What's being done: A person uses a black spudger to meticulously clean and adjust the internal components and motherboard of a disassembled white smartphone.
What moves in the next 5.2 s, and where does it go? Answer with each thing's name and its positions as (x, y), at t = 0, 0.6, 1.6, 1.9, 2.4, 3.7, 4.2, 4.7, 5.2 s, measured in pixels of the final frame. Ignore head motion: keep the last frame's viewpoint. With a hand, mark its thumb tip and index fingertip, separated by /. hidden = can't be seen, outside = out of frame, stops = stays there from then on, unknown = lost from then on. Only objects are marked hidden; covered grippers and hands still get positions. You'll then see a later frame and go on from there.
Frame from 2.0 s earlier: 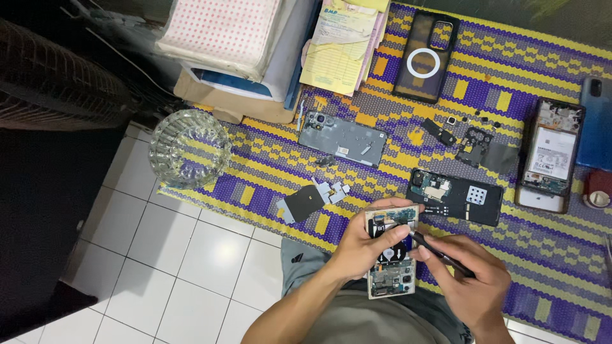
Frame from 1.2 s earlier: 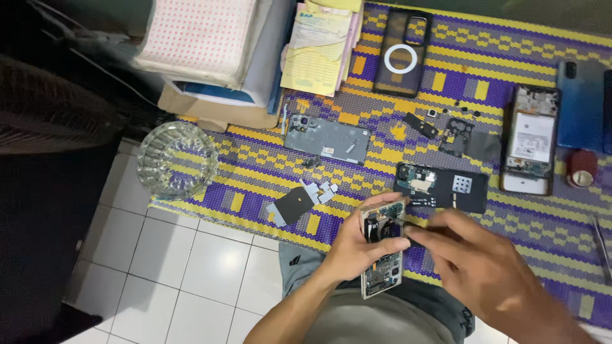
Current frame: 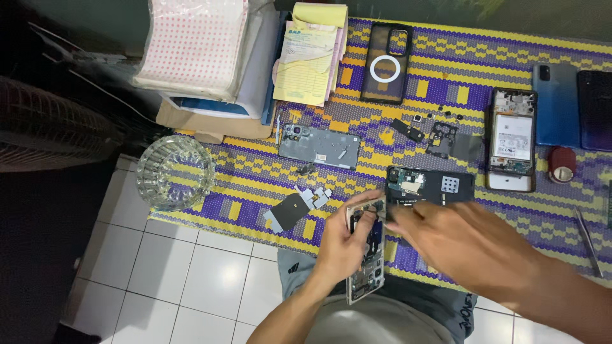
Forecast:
opened white smartphone: (366, 250) (363, 250) (363, 252) (360, 255) (342, 256) (346, 248) (357, 247) stops
black pen-shaped spudger tool: (392, 217) (389, 212) (386, 210) (391, 213) (394, 151) (410, 235) (402, 243) stops
left hand: (371, 209)/(380, 192) (368, 208)/(377, 192) (369, 213)/(375, 194) (367, 215)/(373, 196) (339, 214)/(345, 204) (356, 233)/(353, 193) (365, 222)/(362, 194) stops
right hand: (395, 238)/(412, 229) (432, 232)/(402, 222) (422, 237)/(397, 228) (386, 220)/(389, 227) (386, 154)/(381, 142) (398, 239)/(400, 226) (392, 242)/(395, 231) (394, 238)/(398, 230) (395, 237)/(399, 229)

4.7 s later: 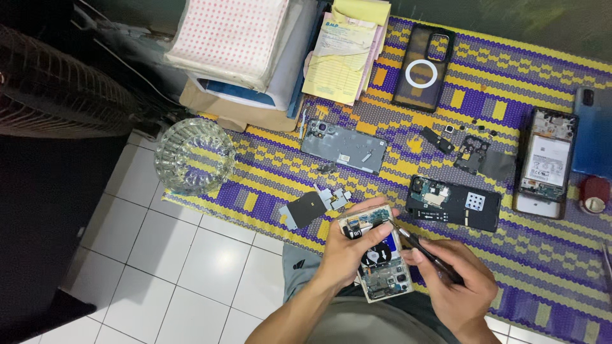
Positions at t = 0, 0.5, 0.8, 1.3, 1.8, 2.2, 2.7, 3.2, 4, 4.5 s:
opened white smartphone: (376, 253) (377, 253) (377, 253) (375, 256) (364, 263) (370, 267) (372, 265) stops
black pen-shaped spudger tool: (427, 255) (429, 254) (428, 254) (423, 243) hidden hidden hidden hidden hidden hidden
left hand: (389, 228)/(386, 201) (392, 229)/(388, 202) (392, 228)/(388, 202) (391, 231)/(386, 201) (375, 232)/(374, 205) (385, 233)/(383, 210) (386, 234)/(385, 209) (391, 234)/(391, 212) (398, 236)/(397, 222) (400, 235)/(400, 224)
right hand: (418, 251)/(423, 242) (419, 250)/(424, 241) (417, 250)/(423, 240) (421, 250)/(415, 237) (403, 230)/(406, 242) (423, 244)/(404, 231) (433, 241)/(416, 238) (439, 232)/(409, 219) (430, 237)/(410, 234) (421, 233)/(409, 233)

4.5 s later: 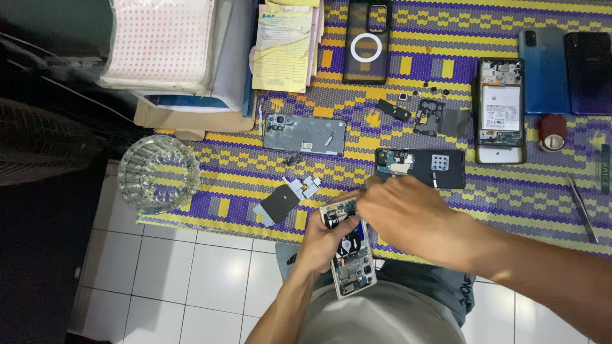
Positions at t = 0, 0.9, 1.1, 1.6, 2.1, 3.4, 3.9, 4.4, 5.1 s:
opened white smartphone: (348, 247) (350, 247) (361, 251) (371, 259) (378, 261) stops
black pen-shaped spudger tool: hidden (437, 229) (443, 229) (441, 247) (441, 234) (424, 250) (422, 246) (418, 255) (420, 245)
small black speaker module: hidden (407, 225) (416, 219) (405, 236) (414, 233) (376, 232) stops
left hand: (365, 211)/(363, 201) (368, 226)/(365, 193) (375, 228)/(376, 199) (390, 241)/(393, 210) (404, 248)/(401, 212) (346, 204)/(397, 215) (347, 206)/(397, 215) stops
right hand: (382, 205)/(373, 207) (424, 230)/(416, 214) (426, 233)/(429, 218) (434, 243)/(426, 236) (412, 249)/(412, 249) (397, 240)/(398, 225) (394, 241)/(397, 223) (396, 243)/(398, 231) (396, 239)/(401, 219)

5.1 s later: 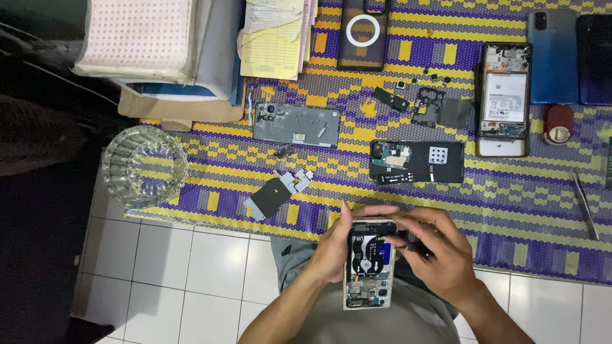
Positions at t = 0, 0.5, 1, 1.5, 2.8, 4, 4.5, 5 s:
opened white smartphone: (370, 264) (370, 264) (366, 260) (368, 264) (362, 261) (343, 257) (339, 246) (340, 248)
black pen-shaped spudger tool: (417, 244) (419, 241) (414, 233) (420, 222) (406, 218) (385, 205) (381, 200) (386, 200)
small black speaker module: (373, 228) (373, 229) (368, 227) (373, 229) (363, 227) (339, 214) (334, 207) (338, 209)
left hand: (344, 203)/(395, 211) (346, 205)/(393, 210) (380, 225)/(390, 206) (373, 218)/(383, 199) (384, 237)/(370, 214) (330, 206)/(342, 203) (321, 203)/(337, 194) (324, 208)/(339, 186)
right hand: (392, 236)/(397, 216) (390, 235)/(392, 222) (386, 231)/(391, 225) (391, 225)/(389, 222) (388, 230)/(384, 231) (361, 211)/(357, 210) (357, 205)/(351, 194) (359, 206)/(357, 198)

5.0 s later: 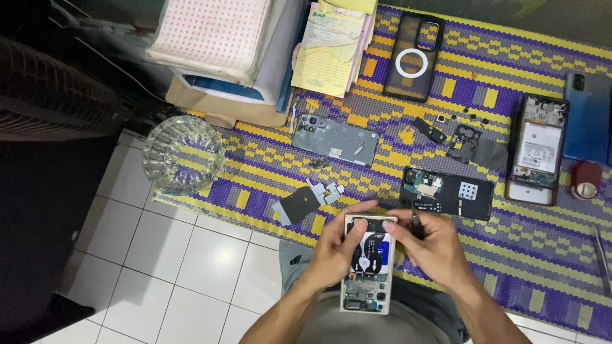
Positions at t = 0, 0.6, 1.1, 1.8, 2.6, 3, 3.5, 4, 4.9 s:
opened white smartphone: (368, 264) (368, 264) (371, 268) (371, 264) (378, 263) (380, 263) (387, 262) (384, 262) (352, 238)
black pen-shaped spudger tool: (417, 225) (414, 226) (417, 228) (418, 226) (421, 224) (443, 225) (454, 227) (435, 227) (409, 158)
small black speaker module: (371, 226) (375, 225) (381, 229) (379, 228) (386, 230) (391, 225) (395, 225) (390, 223) (339, 197)
left hand: (364, 223)/(376, 204) (372, 228)/(375, 197) (374, 231)/(378, 200) (378, 225)/(381, 203) (391, 229)/(394, 208) (386, 220)/(393, 216) (382, 225)/(400, 214) (388, 222)/(392, 218) (341, 201)/(347, 183)
right hand: (389, 226)/(386, 219) (383, 234)/(384, 222) (388, 235)/(390, 226) (391, 226)/(389, 226) (396, 230)/(400, 234) (413, 221)/(403, 215) (426, 221)/(413, 212) (398, 230)/(401, 219) (396, 163)/(394, 153)

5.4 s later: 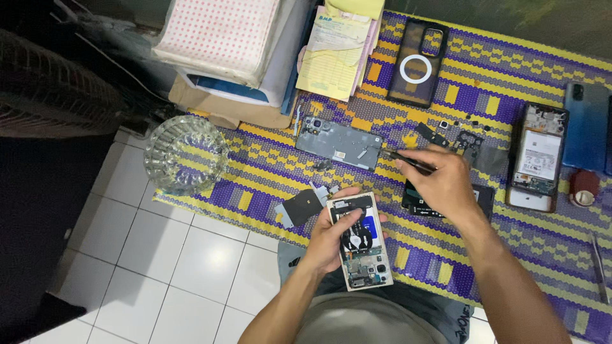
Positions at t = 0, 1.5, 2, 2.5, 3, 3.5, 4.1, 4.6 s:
opened white smartphone: (360, 242) (389, 254) (388, 253) (389, 252) (403, 263) (405, 263) (391, 259) (383, 263)
black pen-shaped spudger tool: (411, 162) (434, 245) (435, 245) (437, 249) (438, 235) (436, 229) (422, 225) (429, 236)
small black speaker module: (351, 204) (385, 218) (386, 217) (387, 216) (408, 222) (406, 221) hidden hidden
left hand: (361, 213)/(363, 188) (400, 227)/(400, 206) (399, 226)/(400, 205) (400, 226)/(399, 204) (429, 247)/(423, 208) (419, 229)/(424, 210) (406, 222)/(417, 205) (410, 228)/(419, 209)
right hand: (399, 163)/(398, 153) (421, 245)/(424, 232) (420, 243)/(422, 232) (419, 248)/(422, 237) (444, 251)/(441, 243) (436, 254)/(449, 246) (457, 242)/(434, 220) (431, 234)/(462, 263)

